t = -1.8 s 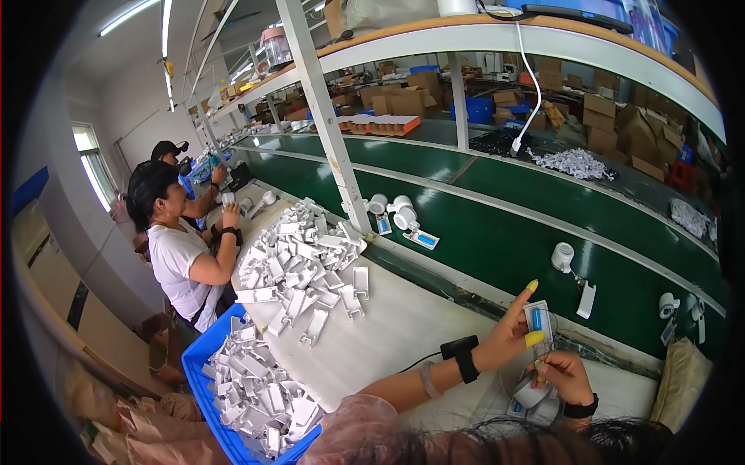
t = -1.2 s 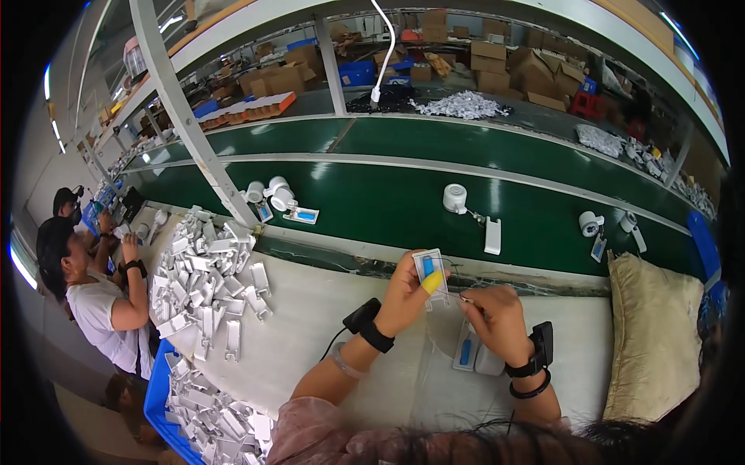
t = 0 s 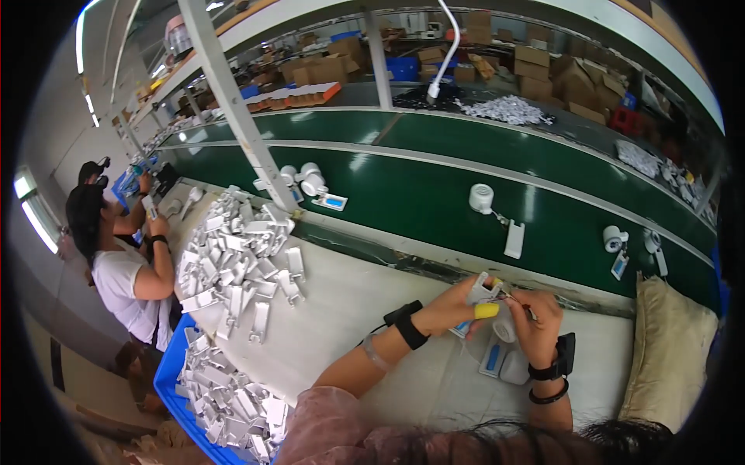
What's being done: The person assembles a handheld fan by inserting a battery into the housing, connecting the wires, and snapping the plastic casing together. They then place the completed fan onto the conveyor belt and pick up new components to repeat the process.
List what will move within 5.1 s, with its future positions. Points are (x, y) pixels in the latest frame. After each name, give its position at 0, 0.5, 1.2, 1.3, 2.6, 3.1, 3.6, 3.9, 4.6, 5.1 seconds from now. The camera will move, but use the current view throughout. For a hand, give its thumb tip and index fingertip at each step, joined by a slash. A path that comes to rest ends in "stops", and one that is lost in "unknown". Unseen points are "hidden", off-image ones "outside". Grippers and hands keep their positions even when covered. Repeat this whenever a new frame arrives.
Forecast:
white handheld fan: (485, 305) (490, 306) (497, 304) (497, 305) (498, 310) (494, 305) (392, 210) (366, 203) stops
white handheld fan: (498, 217) (498, 217) (498, 217) (498, 217) (498, 217) (498, 217) (498, 217) (465, 202) (506, 293) (507, 295)
left hand: (494, 305)/(498, 287) (486, 297)/(493, 284) (485, 313)/(497, 291) (486, 313)/(498, 292) (493, 316)/(500, 293) (481, 293)/(487, 283) (396, 201)/(384, 189) (477, 231)/(463, 206) (499, 302)/(512, 279) (498, 303)/(507, 290)
right hand: (512, 303)/(517, 297) (508, 312)/(511, 303) (506, 316)/(504, 311) (506, 316)/(505, 310) (506, 316)/(508, 309) (502, 309)/(506, 303) (506, 304)/(509, 289) (507, 306)/(510, 290) (503, 315)/(510, 290) (520, 325)/(523, 315)

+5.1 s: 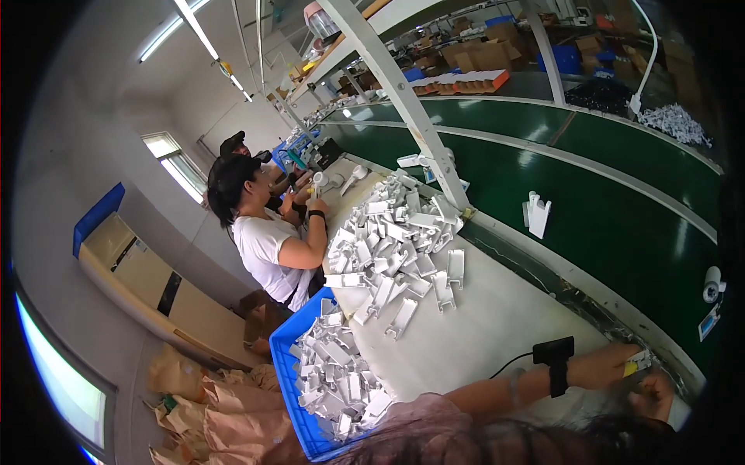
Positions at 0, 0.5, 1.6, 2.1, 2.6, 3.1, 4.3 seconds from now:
white handheld fan: (639, 366) (648, 373) (632, 374) (631, 377) (631, 373) (630, 375) (558, 234)
white handheld fan: (711, 300) (711, 300) (711, 300) (711, 300) (711, 300) (711, 300) (674, 276)
left hand: (628, 368)/(641, 356) (639, 366)/(651, 350) (621, 373)/(643, 352) (620, 380)/(640, 361) (618, 384)/(637, 360) (624, 384)/(639, 358) (660, 292)/(658, 284)
right hand: (633, 396)/(640, 386) (636, 385)/(643, 380) (634, 386)/(639, 380) (631, 390)/(637, 381) (634, 385)/(639, 378) (633, 385)/(638, 380) (636, 370)/(639, 366)

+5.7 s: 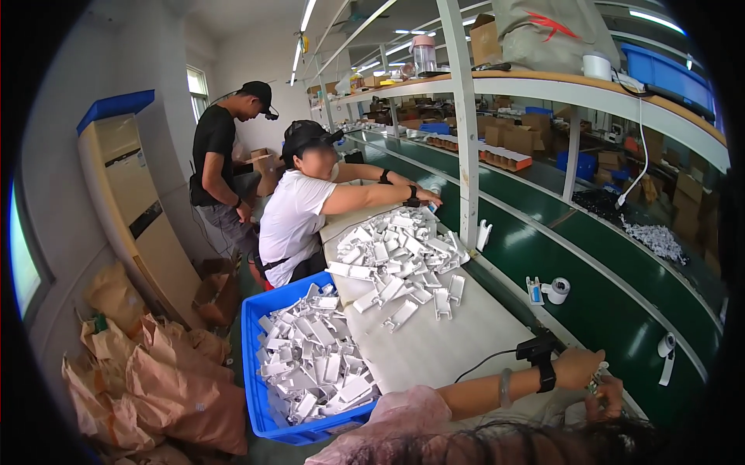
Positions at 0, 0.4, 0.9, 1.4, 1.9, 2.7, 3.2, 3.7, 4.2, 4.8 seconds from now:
white handheld fan: (597, 379) (600, 373) (603, 381) (603, 372) (603, 376) (613, 358) (613, 361) (610, 365) (610, 366) (601, 364)
left hand: (584, 376)/(595, 360) (592, 377)/(602, 358) (590, 384)/(605, 367) (599, 374)/(603, 374) (598, 380)/(604, 379) (579, 388)/(597, 380) (576, 392)/(597, 382) (582, 394)/(598, 383) (583, 398)/(598, 377) (582, 386)/(589, 385)
right hand: (590, 396)/(597, 389) (595, 393)/(601, 393) (606, 396)/(611, 397) (607, 396)/(613, 388) (605, 387)/(608, 381) (591, 396)/(597, 389) (592, 400)/(598, 392) (592, 400)/(598, 392) (592, 400)/(598, 392) (589, 394)/(592, 391)

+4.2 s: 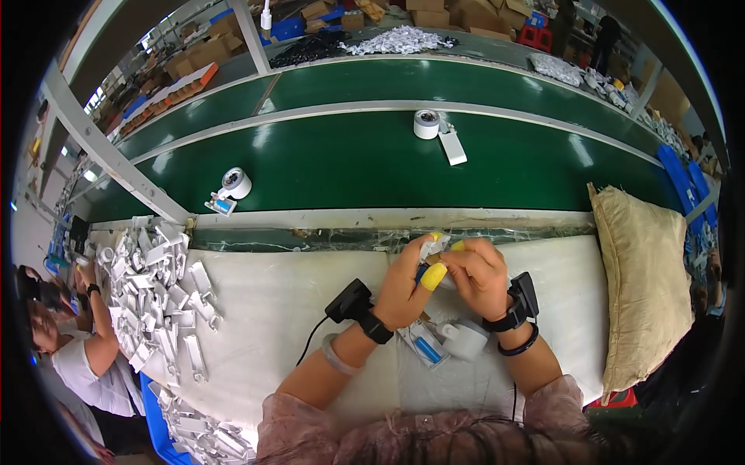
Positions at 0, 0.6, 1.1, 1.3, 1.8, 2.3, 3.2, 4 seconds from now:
white handheld fan: (434, 253) (418, 251) (313, 212) (250, 196) (271, 183) stops
white handheld fan: (439, 134) (439, 134) (439, 134) (439, 134) (407, 128) (417, 144) (490, 261) (462, 230)
left hand: (435, 272)/(430, 237) (420, 254)/(426, 243) (319, 177)/(313, 166) (287, 182)/(257, 157) (414, 143)/(394, 137) (399, 148)/(404, 149) (394, 248)/(401, 240) (415, 223)/(420, 217)
right hand: (447, 264)/(447, 257) (438, 258)/(437, 255) (463, 238)/(463, 223) (448, 246)/(444, 232) (418, 251)/(418, 241) (427, 244)/(428, 226) (434, 261)/(438, 254) (453, 244)/(458, 239)

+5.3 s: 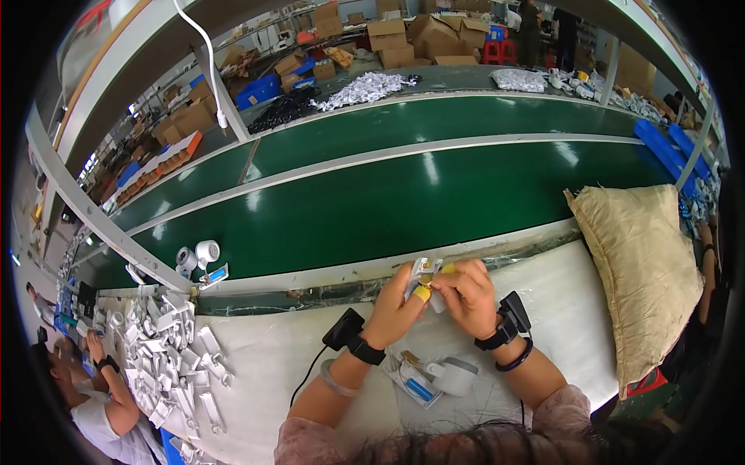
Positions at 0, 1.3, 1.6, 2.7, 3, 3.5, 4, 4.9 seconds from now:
white handheld fan: (427, 280) (412, 285) (436, 281) (435, 283) (432, 285) stops
left hand: (422, 289)/(427, 272) (421, 290)/(416, 263) (438, 279)/(434, 257) (443, 271)/(440, 271) (443, 272)/(440, 277) (439, 281)/(436, 276) (435, 288)/(434, 267) (431, 289)/(433, 275)
right hand: (438, 285)/(438, 281) (433, 282)/(433, 279) (456, 275)/(456, 272) (458, 275)/(454, 271) (455, 275)/(451, 271) (452, 283)/(450, 278) (448, 286)/(440, 279) (445, 289)/(440, 280)

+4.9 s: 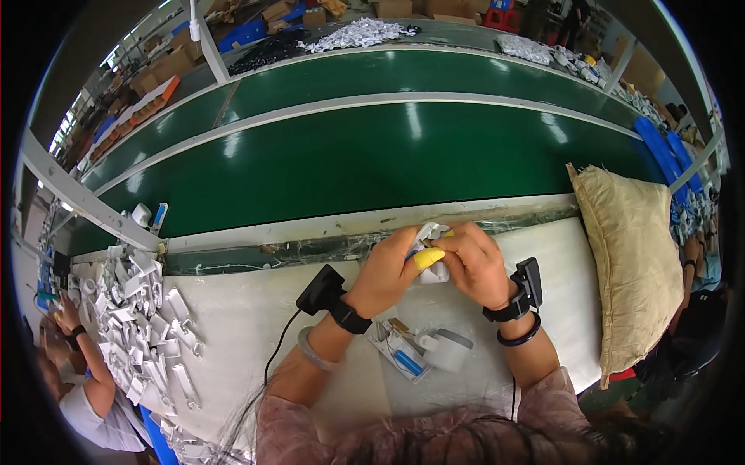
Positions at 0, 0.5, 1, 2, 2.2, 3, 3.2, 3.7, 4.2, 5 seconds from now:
white handheld fan: (431, 251) (427, 248) (426, 244) (427, 244) (428, 244) (427, 246) (432, 246) (417, 252) (418, 252) (390, 249)
left hand: (425, 250)/(429, 235) (430, 250)/(427, 227) (436, 258)/(418, 211) (439, 255)/(424, 211) (438, 255)/(423, 212) (430, 254)/(426, 216) (430, 252)/(429, 217) (412, 246)/(410, 231) (414, 240)/(416, 247) (399, 231)/(399, 224)
right hand: (441, 251)/(439, 241) (439, 249)/(436, 239) (446, 255)/(437, 248) (444, 253)/(437, 241) (446, 252)/(437, 241) (444, 249)/(439, 241) (446, 249)/(442, 240) (425, 255)/(429, 244) (426, 252)/(428, 243) (426, 248)/(428, 236)

